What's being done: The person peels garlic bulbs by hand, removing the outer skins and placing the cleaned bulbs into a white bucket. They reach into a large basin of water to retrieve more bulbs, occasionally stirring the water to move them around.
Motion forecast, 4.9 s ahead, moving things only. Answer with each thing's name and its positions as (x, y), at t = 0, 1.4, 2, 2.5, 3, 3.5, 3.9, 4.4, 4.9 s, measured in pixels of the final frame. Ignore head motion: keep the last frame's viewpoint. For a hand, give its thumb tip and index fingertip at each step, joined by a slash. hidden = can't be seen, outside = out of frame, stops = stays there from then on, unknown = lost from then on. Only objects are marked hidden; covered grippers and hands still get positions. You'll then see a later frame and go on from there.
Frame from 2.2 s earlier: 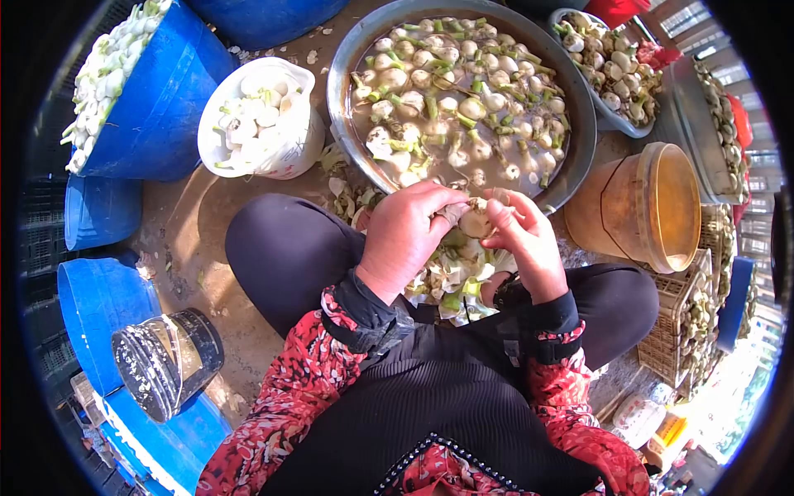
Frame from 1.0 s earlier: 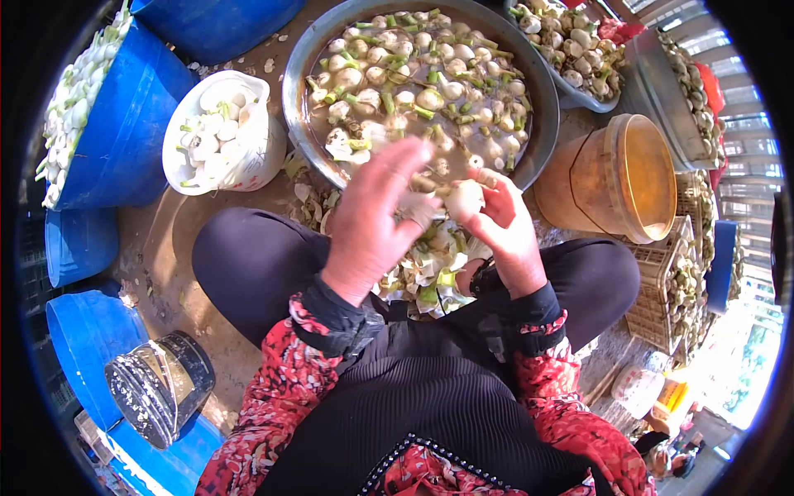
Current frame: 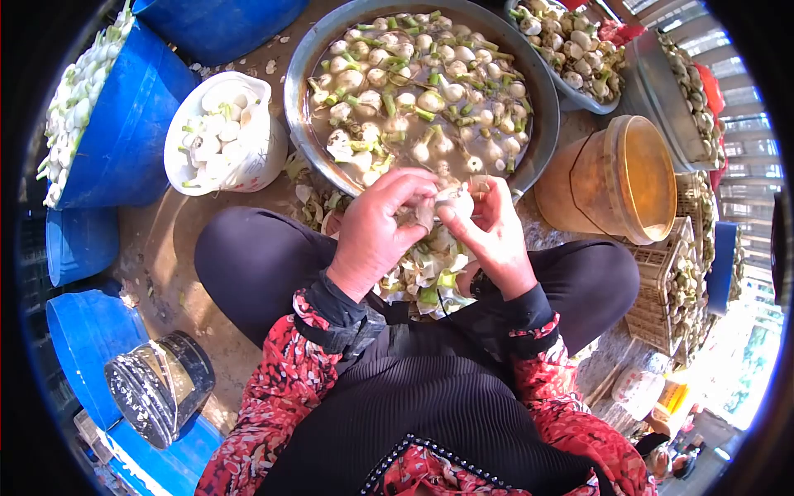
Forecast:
garlic bulb with green stem: (454, 203) (448, 204) (423, 157) hidden hidden hidden hidden hidden hidden
garlic bulb with green stem: hidden hidden hidden hidden (421, 145) (423, 190) (438, 193) (451, 203) (449, 212)
left hand: (425, 208)/(431, 191) (410, 191)/(416, 197) (403, 244)/(407, 226) (400, 236)/(405, 225) (414, 210)/(412, 192) (396, 195)/(398, 177) (411, 199)/(409, 189) (418, 208)/(434, 188) (415, 222)/(425, 204)
right hand: (442, 214)/(465, 189) (445, 223)/(451, 198) (438, 163)/(426, 162) (440, 143)/(451, 134) (425, 134)/(426, 135) (416, 204)/(432, 179) (442, 200)/(449, 170) (445, 217)/(454, 183) (447, 223)/(446, 198)

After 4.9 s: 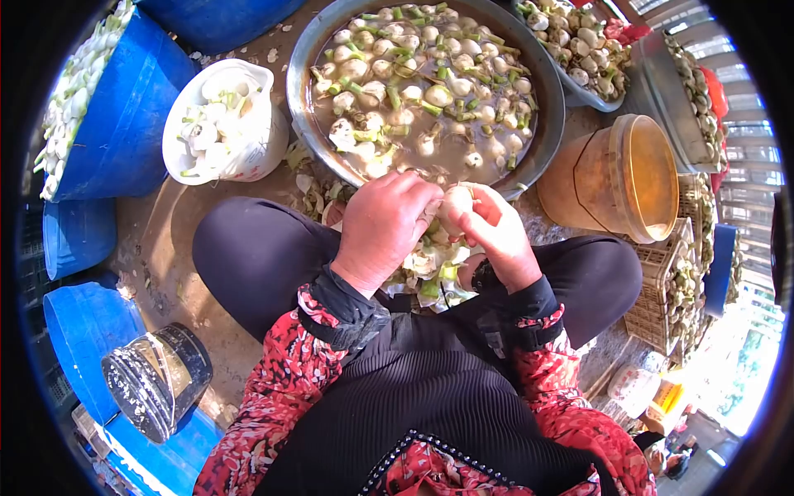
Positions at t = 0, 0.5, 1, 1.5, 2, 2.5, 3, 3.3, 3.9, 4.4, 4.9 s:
garlic bulb with green stem: (457, 205) (460, 209) (448, 195) (465, 183) (662, 138) hidden hidden hidden hidden hidden hidden
large garlic bulb with green stem: hidden hidden hidden hidden hidden hidden (432, 113) (426, 148) (440, 187) (491, 179) (467, 204)
left hand: (422, 214)/(434, 196) (425, 212)/(440, 189) (418, 191)/(419, 175) (392, 164)/(400, 156) (409, 180)/(417, 173) (402, 215)/(418, 191) (422, 191)/(425, 170) (392, 154)/(389, 130) (401, 199)/(409, 180) (403, 167)/(406, 161) (422, 214)/(444, 181)
right hand: (455, 216)/(453, 190) (460, 233)/(456, 181) (447, 237)/(457, 175) (489, 187)/(471, 169) (674, 171)/(648, 129) (437, 107)/(438, 82) (452, 108)/(442, 107) (452, 138)/(435, 126) (448, 199)/(450, 161) (494, 181)/(487, 147) (462, 214)/(457, 170)

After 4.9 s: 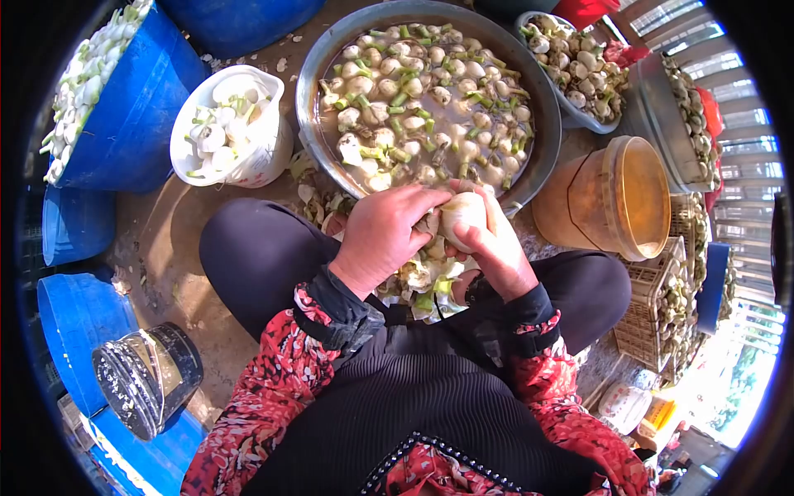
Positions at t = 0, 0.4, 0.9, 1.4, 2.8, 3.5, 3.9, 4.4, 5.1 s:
large garlic bulb with green stem: (464, 218) (464, 223) (460, 228) (454, 215) (481, 182) (445, 209) (451, 223) (242, 99) hidden
left hand: (422, 226)/(444, 196) (426, 216)/(436, 199) (440, 210)/(443, 200) (407, 180)/(414, 175) (406, 207)/(415, 180) (408, 202)/(415, 198) (411, 230)/(421, 211) (405, 241)/(396, 236) (393, 188)/(368, 144)
right hand: (460, 226)/(456, 186) (453, 250)/(449, 178) (443, 251)/(462, 176) (470, 235)/(468, 187) (507, 180)/(477, 154) (468, 209)/(446, 179) (475, 206)/(439, 188) (369, 85)/(369, 73) (415, 146)/(417, 152)

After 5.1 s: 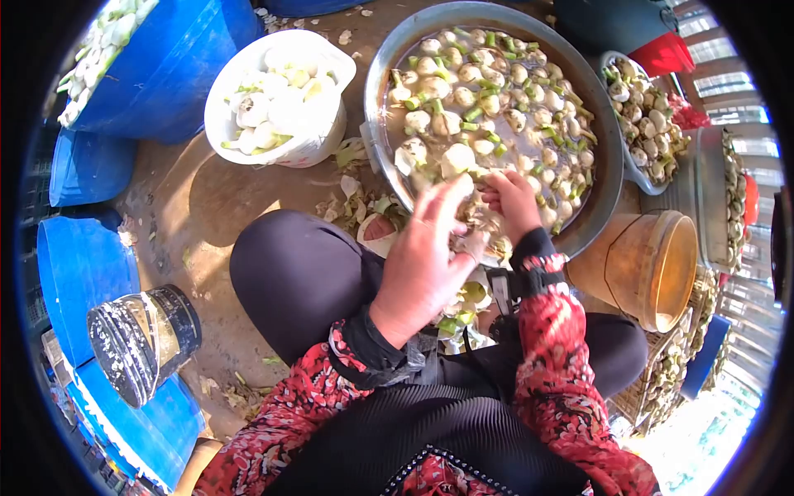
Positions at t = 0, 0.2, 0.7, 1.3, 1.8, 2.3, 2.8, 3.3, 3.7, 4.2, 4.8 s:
garlic bulb with green stem: hidden (502, 202) (529, 248) (518, 270) (522, 277) (519, 269) (548, 283) (523, 293) (529, 287) (537, 293) (550, 281)
left hand: (480, 243)/(466, 186) (498, 239)/(458, 167) (497, 247)/(505, 213) (493, 255)/(494, 241) (497, 265)/(505, 246) (484, 258)/(490, 243) (515, 278)/(551, 236) (493, 269)/(511, 251) (499, 269)/(509, 257) (527, 287)/(528, 273) (490, 231)/(479, 229)
right hand: (490, 177)/(489, 183) (551, 238)/(541, 227) (540, 264)/(555, 221) (518, 287)/(536, 249) (523, 292)/(540, 254) (527, 288)/(541, 242) (546, 304)/(561, 240) (520, 325)/(537, 254) (511, 297)/(537, 258) (513, 319)/(544, 259) (576, 292)/(557, 244)

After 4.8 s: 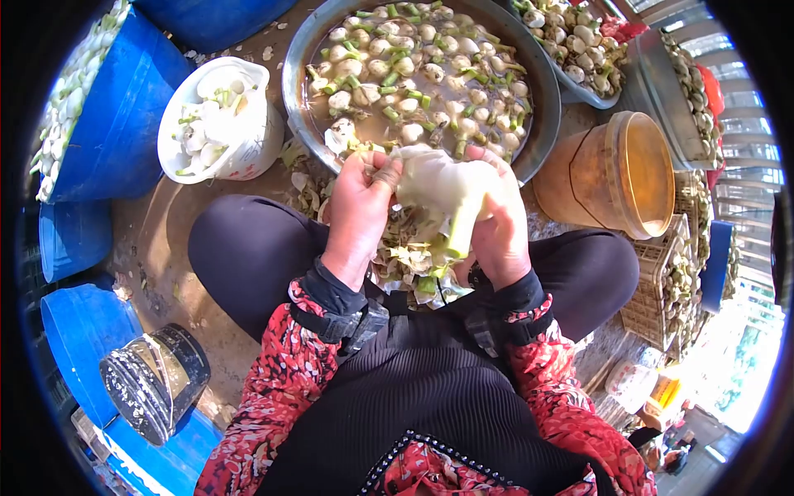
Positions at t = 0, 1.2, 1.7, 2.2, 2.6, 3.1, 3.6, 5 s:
garlic bulb with green stem: hidden hidden (418, 143) (443, 182) (441, 191) (445, 200) (442, 199) (453, 182)
left hand: (398, 161)/(391, 164) (416, 211)/(420, 204) (422, 160)/(395, 123) (414, 183)/(416, 162) (412, 188)/(411, 176) (417, 200)/(425, 180) (413, 191)/(419, 176) (424, 189)/(427, 180)
right hand: (492, 183)/(469, 151) (457, 141)/(478, 142) (449, 170)/(447, 158) (442, 200)/(455, 154) (440, 208)/(449, 169) (443, 210)/(454, 177) (444, 208)/(453, 176) (451, 208)/(460, 156)

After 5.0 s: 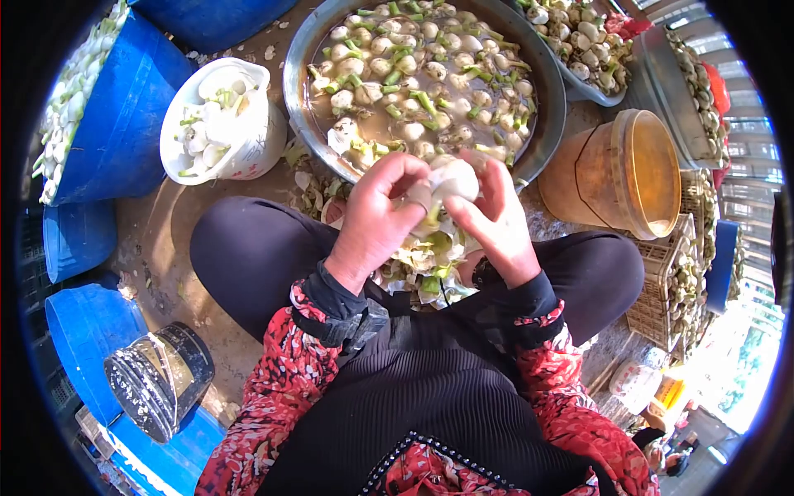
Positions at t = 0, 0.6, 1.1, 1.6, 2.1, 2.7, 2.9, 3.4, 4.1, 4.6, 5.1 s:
garlic bulb with green stem: (454, 184) (469, 181) (494, 163) (467, 170) (468, 172) hidden hidden hidden hidden hidden hidden
small garlic bulb: hidden hidden hidden hidden hidden hidden hidden (430, 156) (488, 184) (445, 194) (454, 202)
left hand: (425, 191)/(427, 181) (400, 170)/(415, 159) (431, 199)/(431, 150) (451, 192)/(444, 173) (421, 171)/(429, 152) (416, 237)/(437, 220) (415, 221)/(424, 217) (405, 177)/(406, 138) (379, 162)/(382, 154) (418, 188)/(419, 176) (416, 202)/(441, 175)
right hand: (451, 211)/(461, 157) (472, 201)/(474, 177) (504, 175)/(497, 164) (482, 181)/(471, 177) (505, 176)/(470, 178) (474, 151)/(478, 132) (463, 178)/(464, 151) (444, 141)/(437, 147) (507, 184)/(484, 154) (469, 193)/(459, 173) (479, 197)/(455, 173)

